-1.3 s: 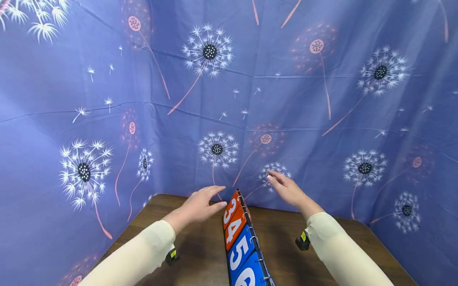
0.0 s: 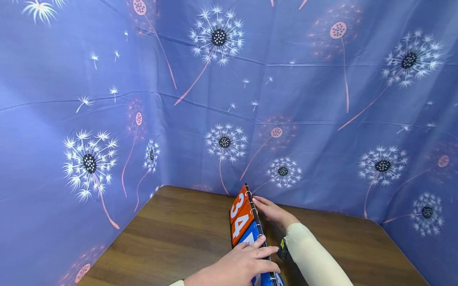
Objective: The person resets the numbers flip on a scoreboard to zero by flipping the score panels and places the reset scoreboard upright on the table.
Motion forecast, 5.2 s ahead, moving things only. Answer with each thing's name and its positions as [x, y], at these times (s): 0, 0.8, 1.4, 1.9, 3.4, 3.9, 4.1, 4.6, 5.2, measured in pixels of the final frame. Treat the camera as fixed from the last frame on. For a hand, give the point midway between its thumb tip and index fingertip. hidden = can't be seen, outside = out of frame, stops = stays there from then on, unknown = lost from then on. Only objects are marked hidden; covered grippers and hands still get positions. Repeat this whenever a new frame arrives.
orange number card (3/2): hidden [258, 207] [261, 204] [265, 200] [242, 178] [228, 194] [230, 201] [237, 207] [238, 206]
right hand: [257, 201] [265, 210] [270, 205] [276, 198] [238, 174] [240, 196] [241, 201] [245, 205] [244, 190]

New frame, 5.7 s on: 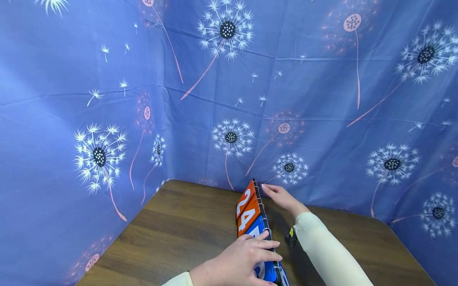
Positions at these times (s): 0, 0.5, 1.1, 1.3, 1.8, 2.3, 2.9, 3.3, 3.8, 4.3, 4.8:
orange number card (2/1): hidden hidden [263, 201] [265, 201] [266, 199] [268, 197] [275, 185] [267, 175] [250, 167] [235, 183] [238, 199]
right hand: [266, 187] [263, 195] [267, 201] [271, 203] [275, 201] [278, 197] [288, 178] [280, 163] [251, 164] [246, 186] [251, 195]

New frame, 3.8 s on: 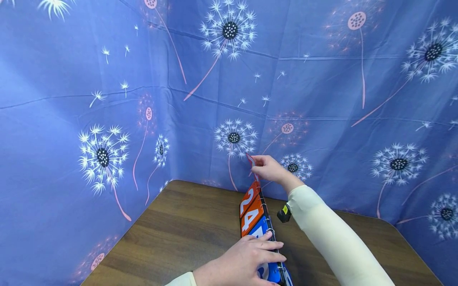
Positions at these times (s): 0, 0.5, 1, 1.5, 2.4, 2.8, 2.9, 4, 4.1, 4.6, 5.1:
orange number card (2/1): [253, 167] [238, 184] [241, 199] [245, 202] [248, 199] stops
orange number card (1/0): hidden hidden hidden hidden hidden hidden hidden [267, 204] [268, 203] [269, 199] [275, 192]
right hand: [254, 165] [249, 187] [255, 196] [255, 199] [263, 177] [265, 188] [264, 190] [269, 199] [271, 200] [277, 199] [285, 189]

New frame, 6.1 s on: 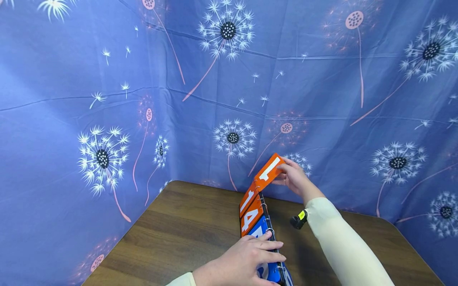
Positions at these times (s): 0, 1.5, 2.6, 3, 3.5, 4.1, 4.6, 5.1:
orange number card (1/0): [268, 172] [243, 199] [249, 197] stops
orange number card (4/3): hidden hidden hidden hidden [274, 227] [275, 220] [276, 217] [283, 212]
right hand: [282, 161] [256, 195] [263, 184] [271, 206] [275, 217] [282, 219] [286, 212] [298, 205]

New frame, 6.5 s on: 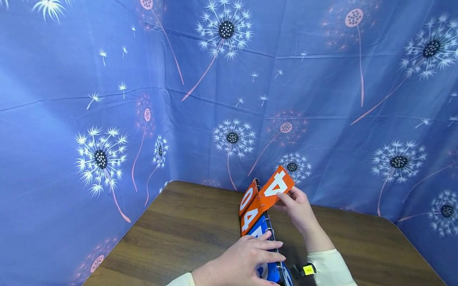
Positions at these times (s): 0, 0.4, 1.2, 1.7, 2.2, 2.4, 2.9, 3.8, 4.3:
orange number card (4/3): [276, 188] [253, 182] [236, 211] [245, 221] [245, 222] [245, 223] [248, 220] stops
right hand: [281, 189] [257, 187] [248, 212] [252, 222] [255, 225] [255, 228] [251, 205] [273, 215] [277, 221]

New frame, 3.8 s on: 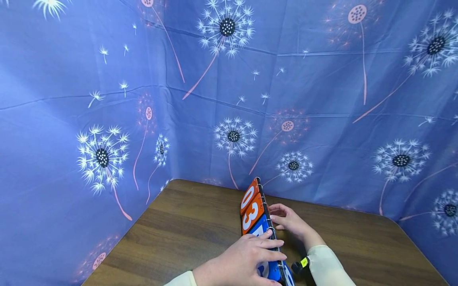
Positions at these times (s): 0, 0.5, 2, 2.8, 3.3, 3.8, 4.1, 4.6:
orange number card (3/2): hidden [274, 220] [285, 205] [280, 189] [264, 182] [235, 193] [237, 208] [247, 220]
right hand: [274, 214] [279, 219] [301, 198] [294, 186] [267, 181] [244, 203] [249, 213] [256, 221]

